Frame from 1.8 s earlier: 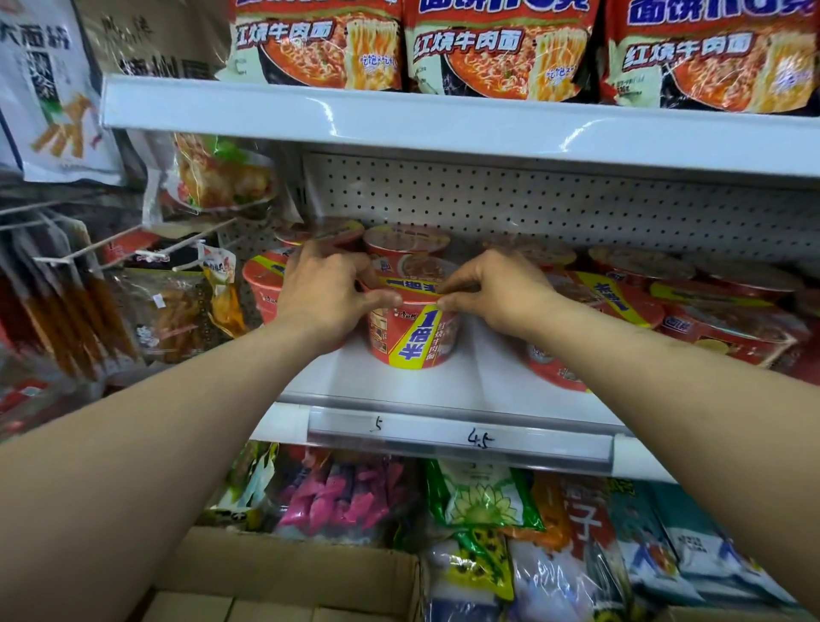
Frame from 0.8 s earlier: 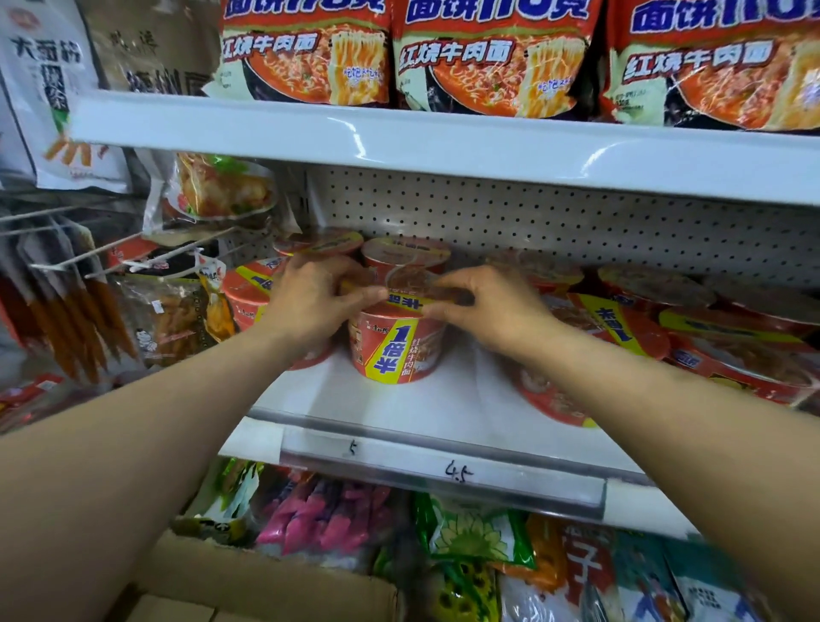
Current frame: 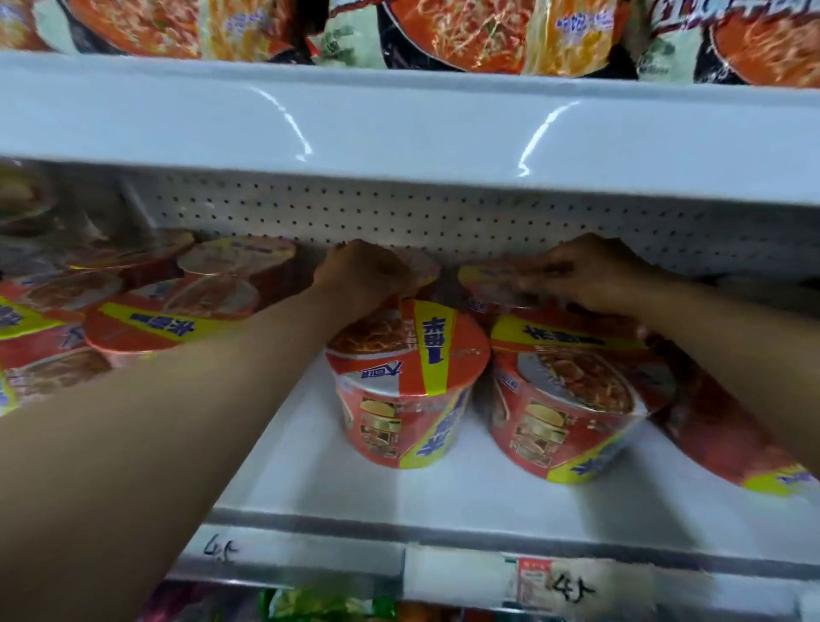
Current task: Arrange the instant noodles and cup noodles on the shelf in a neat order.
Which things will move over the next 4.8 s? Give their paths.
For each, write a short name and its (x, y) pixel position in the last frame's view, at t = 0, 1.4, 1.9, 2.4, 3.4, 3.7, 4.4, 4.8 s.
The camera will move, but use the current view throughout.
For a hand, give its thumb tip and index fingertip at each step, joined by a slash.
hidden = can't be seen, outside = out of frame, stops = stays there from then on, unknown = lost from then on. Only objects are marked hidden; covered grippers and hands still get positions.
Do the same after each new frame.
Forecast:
large red noodle cup with yellow stripe: (407, 380) (407, 380) (407, 380) (407, 380) (424, 395) (412, 388) (318, 382) (322, 379)
large red noodle cup with yellow stripe: (570, 398) (570, 398) (570, 398) (570, 398) (570, 410) (560, 422) (460, 400) (462, 393)
large red noodle cup with yellow stripe: (400, 276) (353, 285) (359, 281) (359, 279) (342, 275) stops
large red noodle cup with yellow stripe: (510, 290) (438, 281) (442, 279) (440, 278) (456, 282) stops
left hand: (428, 274)/(411, 277) (364, 280)/(344, 278) (361, 280)/(342, 278) (354, 279)/(342, 281) (471, 400)/(441, 386) (441, 392)/(422, 360) (298, 384)/(303, 364) (293, 380)/(295, 363)
right hand: (511, 283)/(517, 277) (449, 302)/(436, 280) (453, 298)/(439, 278) (431, 294)/(437, 276) (578, 390)/(569, 360) (575, 420)/(568, 362) (480, 405)/(482, 370) (472, 392)/(480, 361)

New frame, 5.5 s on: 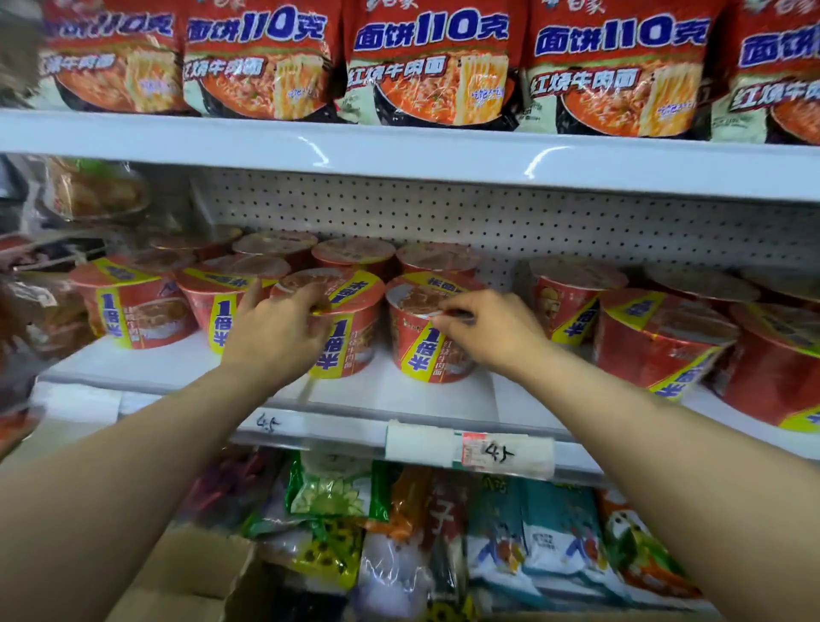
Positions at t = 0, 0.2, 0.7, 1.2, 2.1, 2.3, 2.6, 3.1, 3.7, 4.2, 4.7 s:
large red noodle cup with yellow stripe: (571, 295) (571, 295) (586, 293) (560, 293) (524, 288) (540, 286) (533, 274) stops
large red noodle cup with yellow stripe: (660, 344) (660, 344) (660, 344) (660, 344) (660, 344) (660, 344) (666, 352) (634, 355) (554, 340) (553, 339) (564, 333)
left hand: (323, 314)/(322, 301) (397, 283)/(380, 278) (607, 280)/(597, 276) (566, 286)/(552, 285) (531, 272)/(506, 266) (565, 280)/(551, 263) (692, 318)/(671, 321) (639, 339)/(619, 333) (543, 322)/(526, 315) (542, 322)/(526, 315) (659, 303)/(634, 276)
right hand: (433, 315)/(438, 301) (483, 300)/(484, 288) (631, 271)/(629, 269) (605, 283)/(593, 277) (562, 277)/(555, 267) (604, 270)/(595, 262) (678, 299)/(677, 305) (682, 341)/(667, 334) (585, 326)/(582, 317) (586, 326)/(579, 313) (695, 287)/(685, 275)

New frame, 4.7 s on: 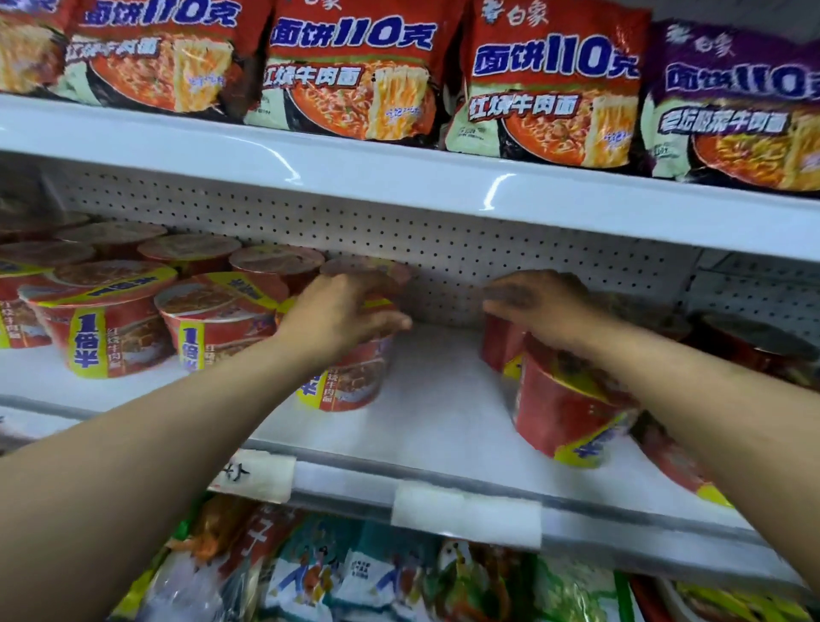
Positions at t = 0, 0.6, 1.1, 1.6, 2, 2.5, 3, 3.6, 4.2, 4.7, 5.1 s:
large red noodle cup with yellow stripe: (512, 333) (533, 311) (470, 320) (456, 312) (477, 315) (466, 295) stops
large red noodle cup with yellow stripe: (574, 404) (574, 404) (574, 404) (574, 404) (574, 404) (640, 427) (575, 407) (473, 379) (469, 372) (482, 361) (482, 361)
large red noodle cup with yellow stripe: (644, 318) (644, 318) (644, 318) (644, 318) (644, 318) (644, 318) (644, 318) (644, 318) (644, 318) (626, 351) (635, 326)
left hand: (410, 317)/(403, 288) (505, 304)/(503, 306) (458, 307)/(443, 297) (447, 292)/(430, 281) (495, 316)/(479, 292) (636, 406)/(611, 382) (559, 379)/(528, 367) (458, 360)/(429, 350) (449, 358)/(424, 347) (573, 310)/(553, 298) (652, 320)/(647, 318)
right hand: (477, 305)/(485, 293) (544, 303)/(544, 311) (487, 312)/(479, 298) (473, 300)/(470, 291) (515, 305)/(516, 303) (647, 384)/(632, 383) (597, 397)/(571, 376) (485, 366)/(479, 345) (485, 363)/(479, 339) (607, 326)/(597, 310) (689, 325)/(668, 315)

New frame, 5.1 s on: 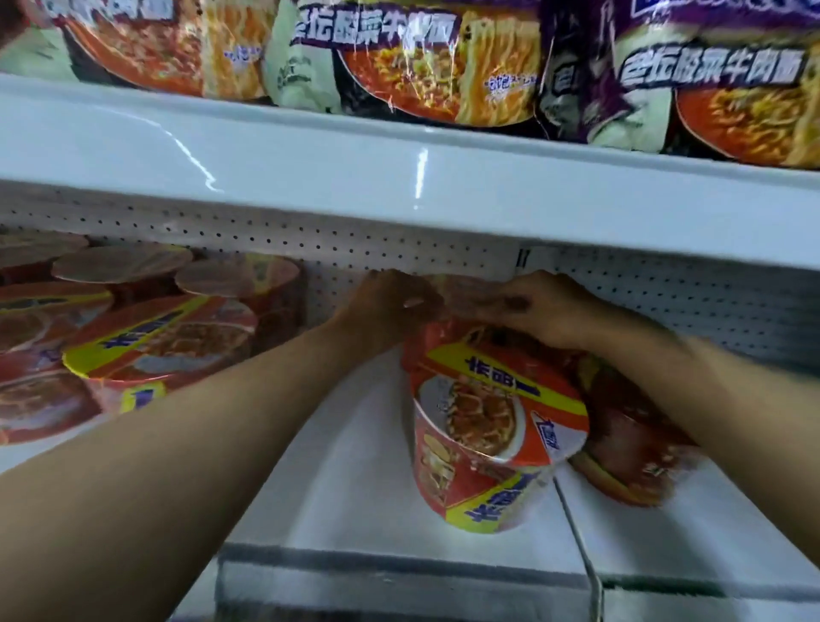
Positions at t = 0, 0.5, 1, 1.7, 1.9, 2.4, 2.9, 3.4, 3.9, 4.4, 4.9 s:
large red noodle cup with yellow stripe: (455, 312) (433, 322) (350, 324) (352, 318) (360, 318) (351, 300) stops
large red noodle cup with yellow stripe: (493, 432) (493, 432) (493, 432) (493, 432) (493, 432) (489, 443) (451, 443) (331, 420) (320, 408) (322, 412) (334, 390)
left hand: (436, 306)/(440, 303) (417, 311)/(413, 313) (332, 314)/(315, 305) (327, 303)/(314, 300) (350, 310)/(346, 288) (503, 443)/(484, 419) (469, 451)/(442, 411) (304, 419)/(289, 389) (294, 402)/(278, 375) (298, 408)/(284, 369) (391, 477)/(377, 382)
right hand: (472, 310)/(465, 298) (462, 321)/(457, 308) (372, 313)/(370, 299) (374, 306)/(374, 294) (386, 315)/(385, 297) (531, 421)/(521, 396) (496, 460)/(491, 409) (344, 424)/(358, 380) (329, 410)/(348, 369) (332, 420)/(349, 355) (528, 493)/(542, 375)

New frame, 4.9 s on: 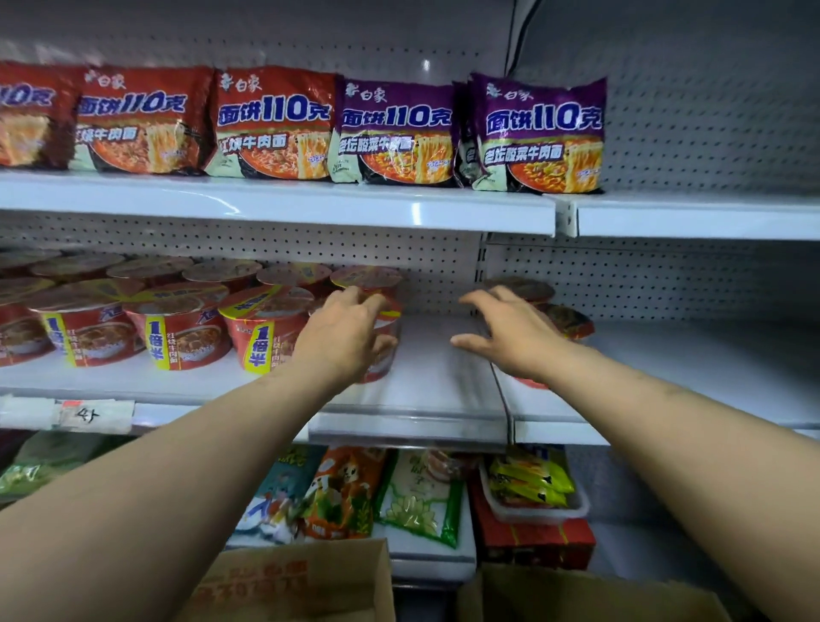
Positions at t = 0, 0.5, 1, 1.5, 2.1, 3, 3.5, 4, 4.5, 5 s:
small red noodle cup with dark lid: (519, 291) (519, 291) (519, 291) (527, 290) (507, 295) (494, 300) (453, 305) (451, 300) (455, 290) (455, 290)
left hand: (393, 336)/(385, 302) (479, 331)/(467, 302) (527, 301)/(513, 290) (524, 290)/(518, 291) (510, 297)/(499, 293) (485, 297)/(477, 293) (440, 292)/(433, 291) (435, 289)/(428, 287) (538, 305)/(527, 288) (558, 337)/(545, 326)
right hand: (450, 338)/(461, 296) (543, 330)/(546, 294) (576, 298)/(573, 280) (548, 293)/(543, 283) (527, 297)/(522, 285) (511, 295)/(508, 286) (462, 296)/(460, 288) (458, 292)/(457, 286) (531, 291)/(528, 283) (577, 334)/(571, 316)

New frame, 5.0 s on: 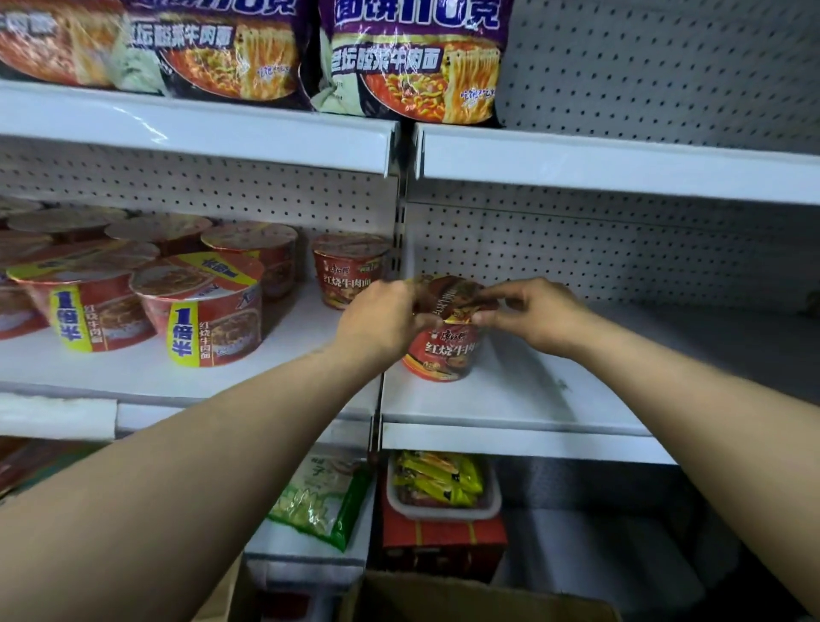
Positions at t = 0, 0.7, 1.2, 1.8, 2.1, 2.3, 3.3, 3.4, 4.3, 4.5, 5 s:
small red noodle cup with dark lid: (443, 330) (421, 318) (323, 327) (319, 322) stops
left hand: (444, 320)/(435, 306) (405, 308)/(402, 303) (300, 318)/(295, 310) (299, 311)/(288, 299) (297, 307)/(289, 296) (298, 307)/(291, 295) (297, 308)/(289, 296) (298, 307)/(290, 293) outside outside outside
right hand: (469, 318)/(472, 293) (438, 316)/(446, 286) (330, 327)/(349, 294) (327, 314)/(345, 295) (325, 314)/(346, 294) (322, 312)/(347, 294) (323, 312)/(347, 294) (325, 313)/(346, 293) outside/(531, 512) outside/(610, 612) outside

